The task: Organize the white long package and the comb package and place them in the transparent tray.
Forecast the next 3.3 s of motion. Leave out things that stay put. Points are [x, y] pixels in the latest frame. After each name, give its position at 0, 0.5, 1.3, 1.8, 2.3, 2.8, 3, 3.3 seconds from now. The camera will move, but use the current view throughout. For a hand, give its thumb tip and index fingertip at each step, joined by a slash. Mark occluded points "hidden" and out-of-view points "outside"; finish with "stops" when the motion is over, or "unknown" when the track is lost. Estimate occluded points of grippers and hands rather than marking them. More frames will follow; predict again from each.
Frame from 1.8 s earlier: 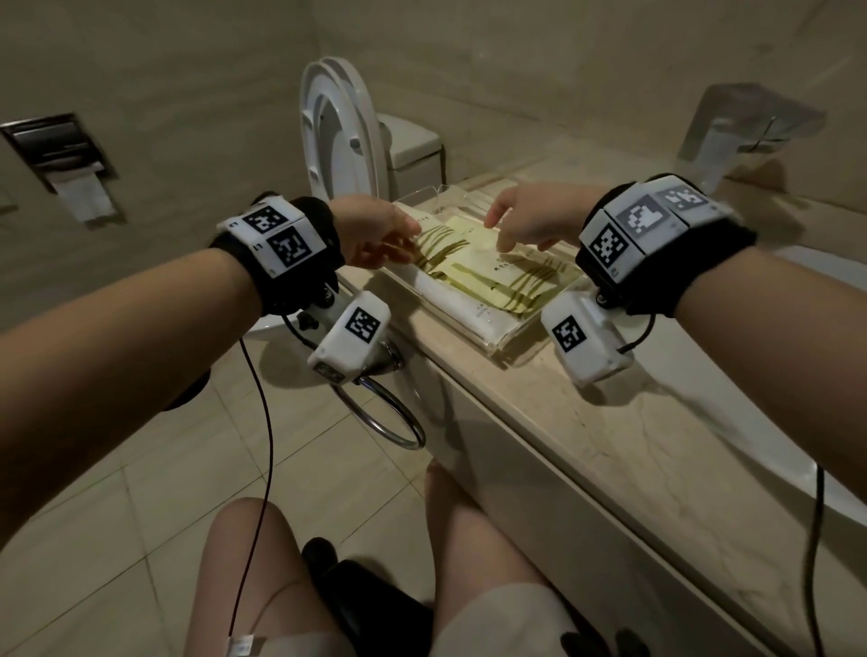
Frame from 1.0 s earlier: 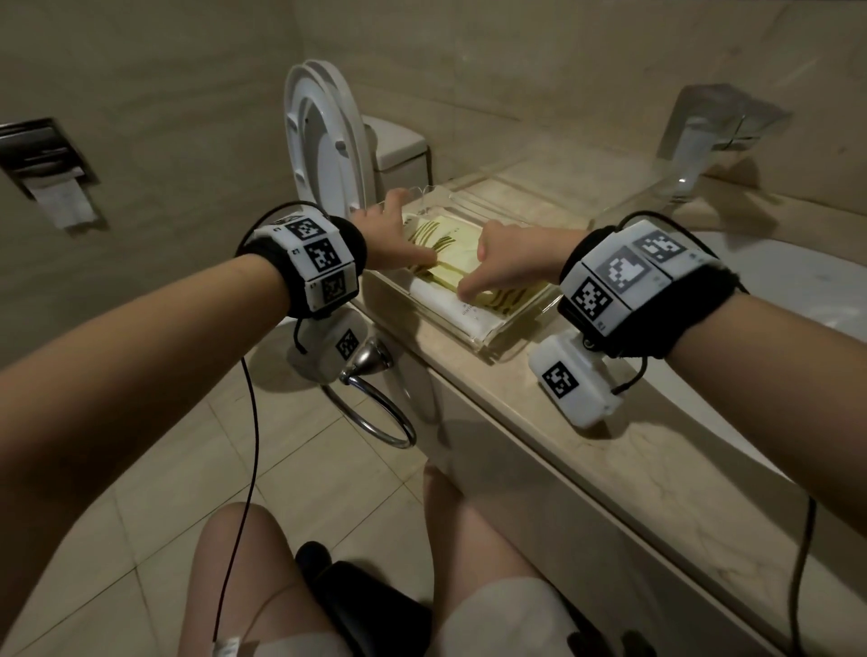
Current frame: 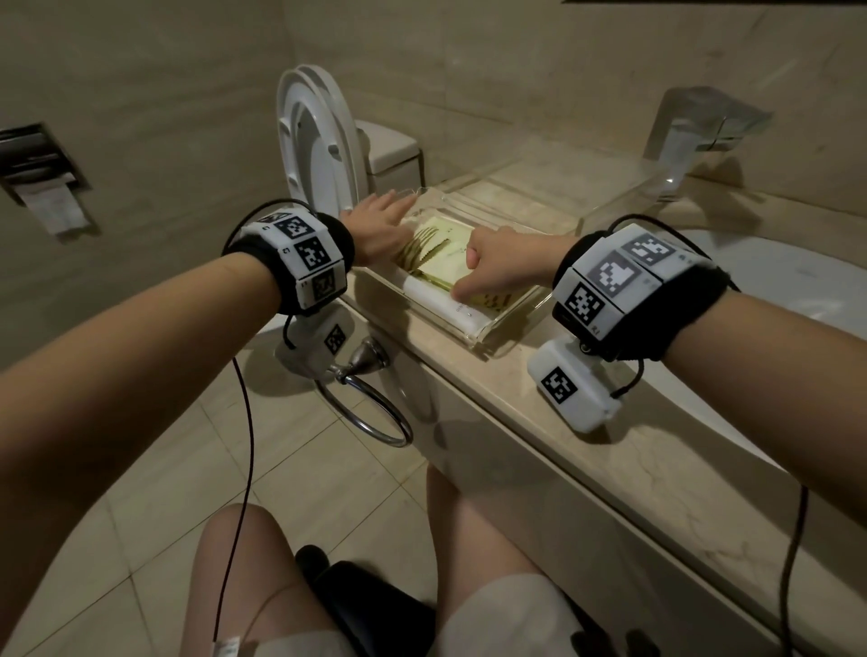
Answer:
left hand: [412, 230]/[411, 200] [420, 250]/[435, 225] [440, 238]/[467, 204] [527, 217]/[558, 193] [667, 207]/[702, 195] [862, 250]/outside outside outside
right hand: [449, 297]/[469, 259] [465, 280]/[473, 258] [477, 261]/[478, 257] [564, 230]/[560, 222] [728, 243]/[721, 241] outside outside outside

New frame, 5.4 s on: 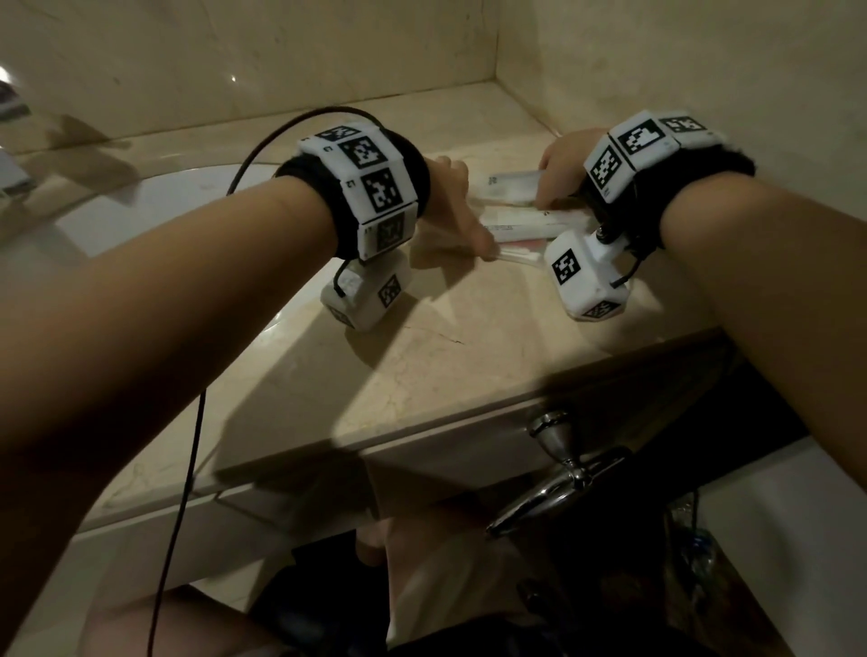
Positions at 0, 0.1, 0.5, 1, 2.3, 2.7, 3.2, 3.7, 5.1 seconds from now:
long white package: [526, 225] [526, 225] [508, 208] [482, 184] [62, 73] outside outside outside outside
translucent comb package with blue item: hidden hidden hidden [506, 145] outside outside outside outside hidden
small packet with pink and grey strips: [515, 251] [515, 251] [481, 235] [431, 212] [31, 147] outside outside outside outside

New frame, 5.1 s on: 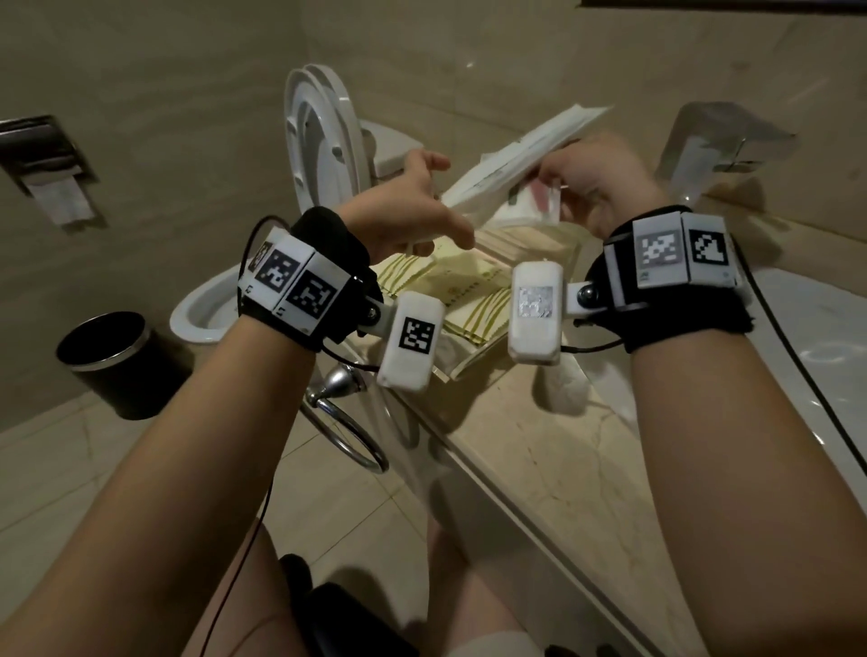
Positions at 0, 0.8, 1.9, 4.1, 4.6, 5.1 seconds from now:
long white package: [522, 158] [458, 141] [461, 142] hidden [436, 239] [436, 239]
small packet with pink and grey strips: [531, 202] [563, 162] [599, 186] hidden [563, 294] [520, 260]
left hand: [470, 243]/[449, 170] [431, 192]/[451, 203] [365, 165]/[369, 162] unknown
right hand: [547, 187]/[529, 172] [575, 142]/[577, 140] [574, 159]/[582, 164] unknown

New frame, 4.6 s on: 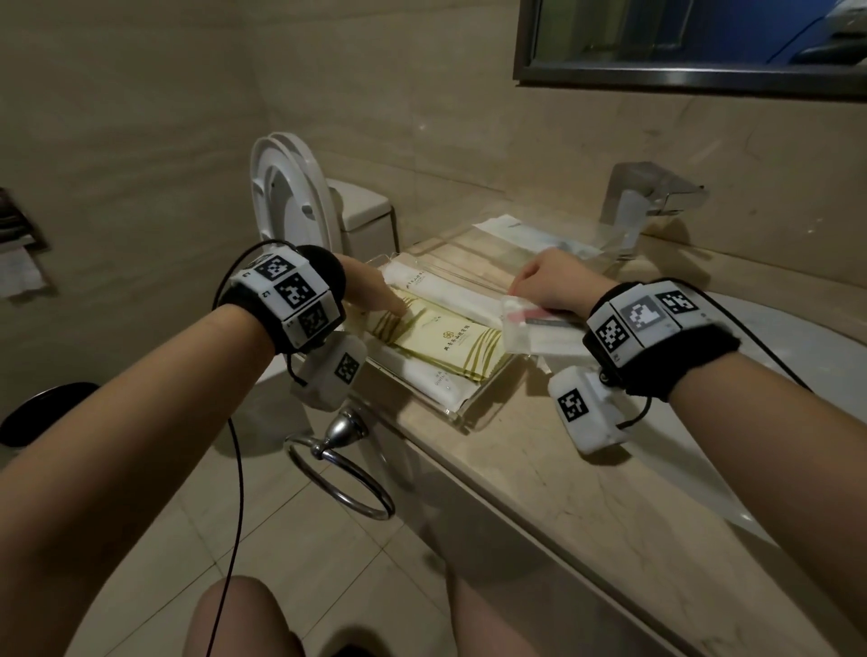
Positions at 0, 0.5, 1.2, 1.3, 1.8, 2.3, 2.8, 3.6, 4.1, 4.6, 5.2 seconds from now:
translucent comb package with blue item: [536, 238] [536, 238] [515, 244] [514, 246] [530, 238] [506, 222] [427, 253] [408, 261] [428, 249] [453, 259] [471, 302]
small packet with pink and grey strips: [542, 329] [504, 303] [373, 246] [365, 249] [369, 254] [391, 244] [380, 256] [363, 191] [375, 175] [371, 203] [410, 242]
left hand: [407, 308]/[382, 300] [501, 277]/[488, 291] [351, 228]/[351, 231] [345, 230]/[345, 234] [348, 232]/[348, 238] [361, 234]/[353, 211] [381, 212]/[369, 234] [360, 223]/[347, 197] [372, 214]/[359, 183] [365, 232]/[346, 194] [384, 235]/[389, 221]
right hand: [518, 288]/[511, 297] [522, 227]/[510, 234] [557, 249]/[577, 242] [553, 250]/[582, 236] [534, 261]/[565, 253] [517, 247]/[540, 235] [453, 258]/[470, 235] [444, 292]/[441, 271] [456, 292]/[455, 284] [497, 292]/[492, 296] [500, 290]/[467, 272]

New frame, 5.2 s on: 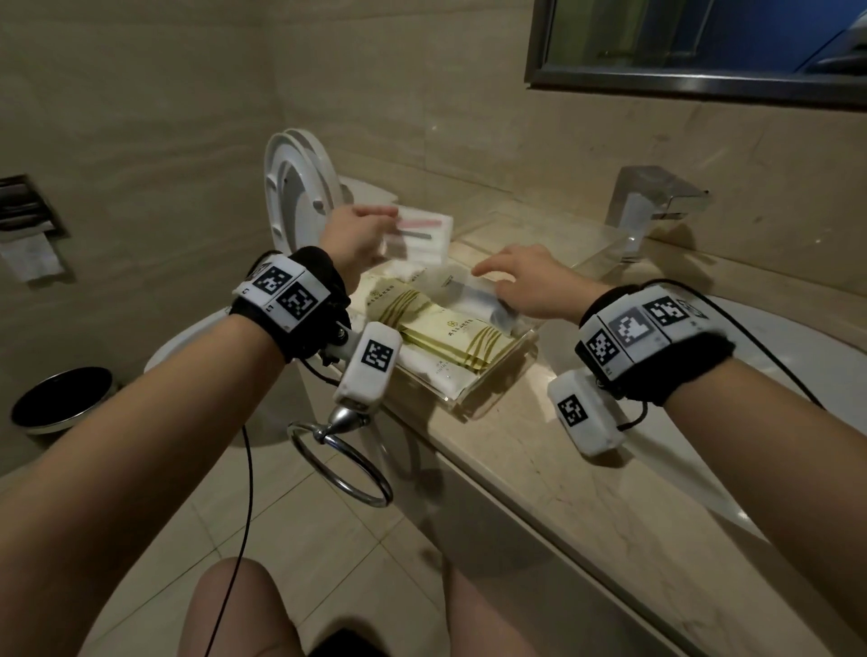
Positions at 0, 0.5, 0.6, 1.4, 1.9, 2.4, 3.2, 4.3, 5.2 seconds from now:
translucent comb package with blue item: [474, 295] [478, 301] [474, 303] [455, 291] stops
small packet with pink and grey strips: [417, 236] [438, 278] [433, 276] [401, 220] [401, 239] [403, 237] [394, 242] [396, 234] [395, 242]
left hand: [392, 228]/[397, 214] [429, 285]/[424, 257] [432, 298]/[420, 260] [376, 228]/[386, 207] [375, 235]/[367, 209] [366, 239]/[365, 221] [379, 241]/[380, 229] [380, 230]/[379, 217] [383, 225]/[384, 212]
right hand: [503, 285]/[472, 266] [483, 317]/[469, 292] [478, 320]/[462, 291] [499, 245]/[477, 240] [433, 234]/[440, 241] [440, 236]/[446, 245] [423, 260]/[420, 257] [436, 247]/[435, 239] [427, 252]/[427, 259]

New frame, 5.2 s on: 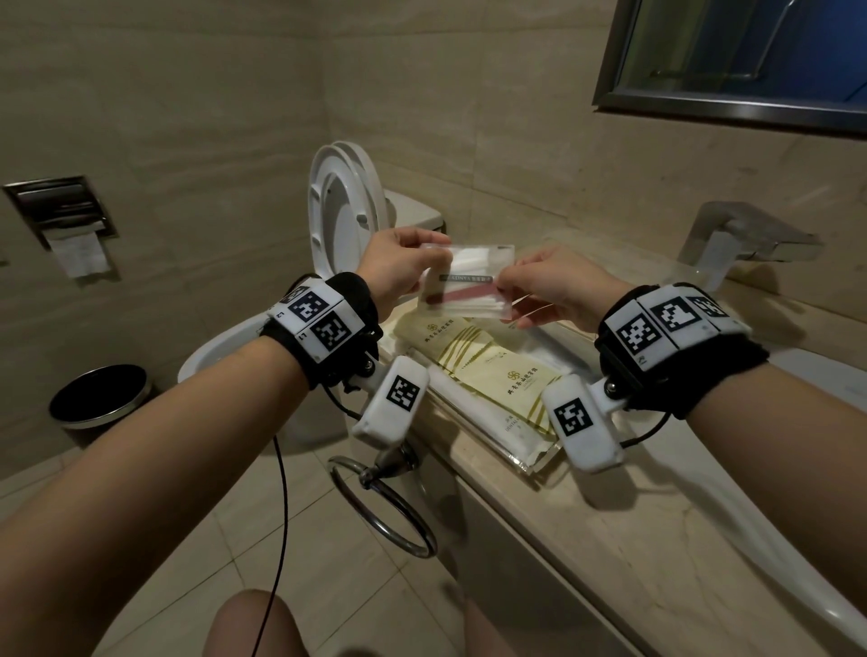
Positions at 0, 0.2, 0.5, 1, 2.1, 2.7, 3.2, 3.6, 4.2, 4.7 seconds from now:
small packet with pink and grey strips: [467, 280] [467, 283] [480, 287] [471, 286] [469, 300] stops
left hand: [451, 257]/[454, 244] [448, 257]/[454, 246] [458, 274]/[460, 282] [435, 289]/[432, 275] [457, 314]/[466, 289] [457, 311]/[457, 297] [471, 329]/[477, 298] [480, 343]/[480, 303] [475, 331]/[484, 307] [476, 335]/[483, 312]
right hand: [497, 289]/[494, 296] [499, 286]/[494, 295] [501, 260]/[500, 274] [493, 276]/[498, 274] [538, 290]/[513, 286] [553, 339]/[504, 312] [510, 314]/[486, 293] [526, 331]/[491, 297] [564, 356]/[530, 313] [514, 365]/[506, 327]

